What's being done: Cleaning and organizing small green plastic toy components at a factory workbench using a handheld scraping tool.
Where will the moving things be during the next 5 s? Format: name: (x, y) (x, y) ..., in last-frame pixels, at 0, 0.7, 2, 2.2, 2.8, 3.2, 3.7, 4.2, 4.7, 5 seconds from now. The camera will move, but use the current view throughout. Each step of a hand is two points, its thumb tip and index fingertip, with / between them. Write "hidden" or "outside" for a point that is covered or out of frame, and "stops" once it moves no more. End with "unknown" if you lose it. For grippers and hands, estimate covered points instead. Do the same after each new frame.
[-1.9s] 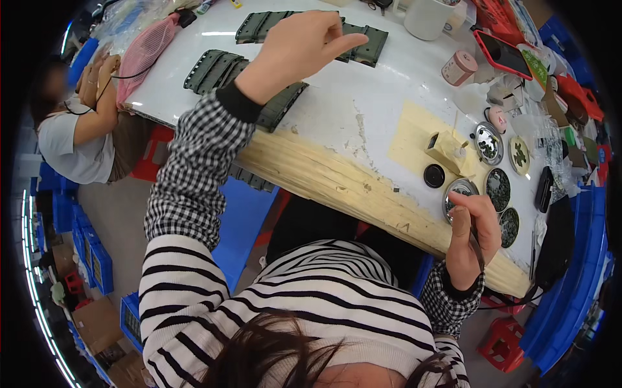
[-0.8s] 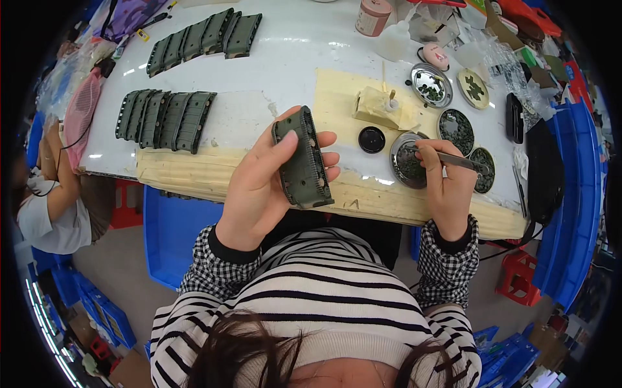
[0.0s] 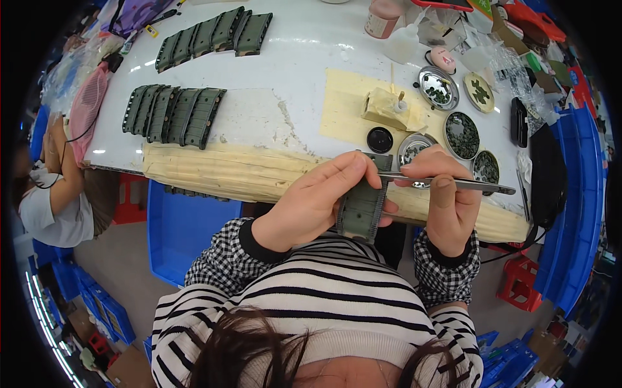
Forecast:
green camouflage toy tank hull: (364, 197) (361, 186) (326, 161) (324, 161) (327, 155) (326, 155) (325, 155) (326, 156) (330, 158) (330, 159)
metal tweezers: (447, 182) (437, 202) (429, 157) (427, 156) (439, 192) (437, 190) (435, 194) (426, 211) (427, 227) (425, 232)
left hand: (355, 155)/(371, 183) (350, 152)/(365, 175) (329, 155)/(337, 122) (327, 150)/(334, 123) (323, 141)/(332, 126) (325, 142)/(332, 125) (327, 142)/(332, 126) (326, 145)/(333, 127) (327, 147)/(337, 124) (327, 148)/(339, 125)
right hand: (432, 175)/(407, 170) (398, 189)/(389, 171) (401, 143)/(394, 138) (401, 144)/(395, 139) (416, 178)/(393, 168) (409, 175)/(390, 165) (400, 179)/(388, 171) (387, 193)/(382, 180) (387, 217)/(385, 194) (383, 223)/(384, 197)

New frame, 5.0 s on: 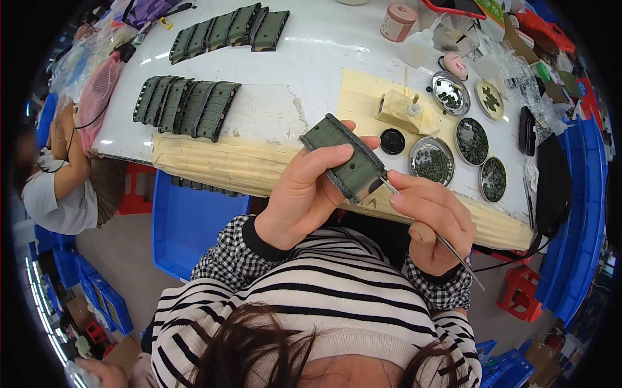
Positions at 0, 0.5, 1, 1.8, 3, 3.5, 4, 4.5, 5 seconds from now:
green camouflage toy tank hull: (343, 158) (342, 160) (342, 155) (361, 162) (373, 165) (371, 164) (337, 135) (346, 141) (339, 134)
metal tweezers: (434, 233) (434, 236) (491, 212) (471, 180) (450, 195) (449, 196) (438, 161) (454, 200) (446, 169)
left hand: (342, 147)/(353, 125) (340, 149)/(346, 128) (343, 147)/(353, 121) (365, 155)/(373, 141) (369, 152)/(386, 155) (371, 155)/(385, 155) (315, 121)/(322, 89) (317, 124)/(331, 101) (319, 124)/(315, 102)
right hand: (394, 222)/(396, 196) (395, 221)/(394, 198) (479, 197)/(459, 180) (442, 164)/(440, 155) (428, 179)/(409, 163) (427, 177)/(408, 165) (412, 145)/(404, 140) (442, 183)/(413, 170) (424, 152)/(412, 144)

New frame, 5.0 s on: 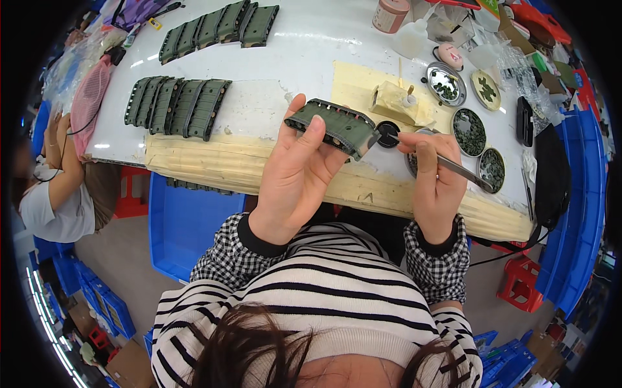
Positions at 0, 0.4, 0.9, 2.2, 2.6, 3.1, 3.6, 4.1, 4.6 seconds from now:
green camouflage toy tank hull: (332, 128) (326, 124) (335, 128) (344, 134) (346, 128) (348, 121) (343, 109) (353, 130) (349, 133)
metal tweezers: (444, 162) (433, 152) (447, 191) (427, 229) (426, 229) (463, 219) (456, 213) (456, 207) (452, 204)
left hand: (312, 118)/(307, 97) (301, 117)/(306, 94) (309, 120)/(313, 93) (319, 128)/(321, 83) unknown
right hand: (421, 144)/(408, 137) (405, 137)/(399, 132) (435, 179)/(404, 168) (389, 210)/(385, 186) (389, 210)/(385, 187) (489, 244)/(427, 187) (475, 228)/(424, 177) (447, 207)/(421, 162) (434, 197)/(417, 160)

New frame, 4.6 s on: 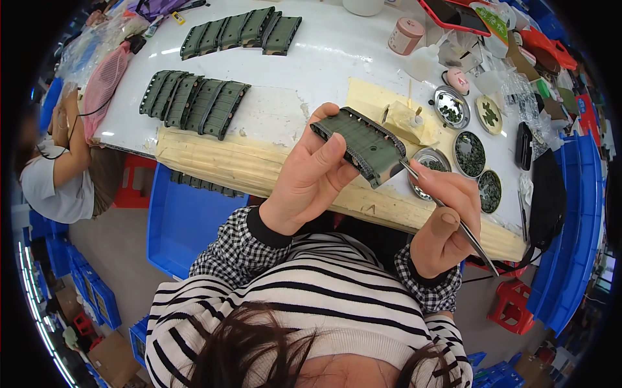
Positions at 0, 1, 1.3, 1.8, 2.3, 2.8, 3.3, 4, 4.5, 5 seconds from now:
green camouflage toy tank hull: (360, 145) (366, 145) (361, 124) (367, 130) (369, 140) (365, 139) (362, 145) stops
metal tweezers: (450, 215) (447, 222) (449, 224) (446, 225) (431, 228) (452, 228) stops
left hand: (326, 130)/(341, 107) (321, 121)/(351, 114) (324, 107)/(367, 115) (324, 108)/(369, 116) (319, 114)/(357, 119) (309, 117)/(345, 113) (330, 134)/(341, 102) (331, 134)/(340, 102) (334, 139)/(340, 105) (331, 135)/(342, 106)
right hand: (434, 208)/(421, 174) (425, 217)/(419, 176) (439, 243)/(427, 184) (398, 212)/(415, 171) (393, 204)/(398, 170) (407, 213)/(415, 172) (420, 214)/(423, 181) (419, 212)/(424, 180) (426, 211)/(422, 179) (420, 214)/(419, 181)

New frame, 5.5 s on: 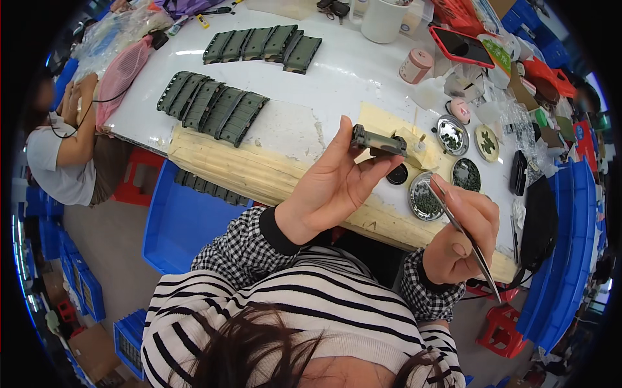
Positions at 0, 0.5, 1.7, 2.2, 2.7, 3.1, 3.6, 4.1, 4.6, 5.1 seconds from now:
green camouflage toy tank hull: (378, 143) (377, 135) (369, 183) (372, 188) (374, 190) (369, 187) (366, 204) (362, 186) (367, 187) (368, 188)
metal tweezers: (465, 236) (457, 223) (441, 170) (452, 192) (445, 194) (438, 179) (494, 198) (465, 179) stops
left hand: (334, 117)/(377, 131) (339, 114)/(381, 129) (344, 159)/(391, 175) (347, 168)/(392, 180) (348, 169)/(395, 180) (346, 166)/(394, 178) (365, 210)/(383, 180) (369, 195)/(366, 168) (369, 199)/(373, 173) (370, 201)/(375, 176)
right hand: (442, 245)/(445, 191) (403, 215)/(423, 166) (431, 146)/(438, 137) (424, 152)/(430, 148) (421, 151)/(426, 150) (430, 143)/(437, 136) (490, 181)/(489, 172) (465, 180)/(467, 173) stops

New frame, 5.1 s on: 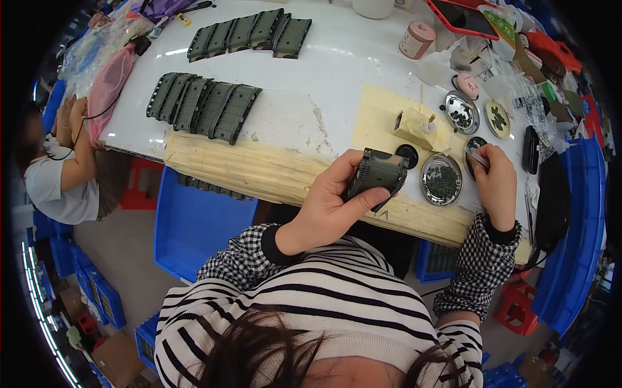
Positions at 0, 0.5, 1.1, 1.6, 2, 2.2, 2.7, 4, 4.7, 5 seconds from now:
green camouflage toy tank hull: (377, 178) (378, 180) (372, 176) (367, 168) (376, 174) (380, 178) (381, 178) (388, 184) (380, 181) (390, 187)
metal tweezers: (478, 157) (473, 154) (506, 163) (465, 211) (437, 229) (420, 249) (435, 224) (423, 226) (518, 209) (509, 206)
left hand: (380, 192)/(383, 164) (381, 195)/(383, 168) (376, 190)/(377, 159) (385, 181)/(393, 170) (380, 169)/(385, 187) (383, 174)/(383, 192) (383, 184)/(372, 119) (383, 194)/(389, 141) (380, 190)/(377, 135) (391, 195)/(392, 143)
right hand: (478, 162)/(481, 155) (476, 160)/(479, 153) (494, 154)/(495, 145) (418, 185)/(420, 173) (402, 190)/(404, 172) (401, 196)/(403, 178) (424, 172)/(433, 161) (420, 179)/(423, 163) (508, 189)/(511, 187) (503, 201)/(505, 197)

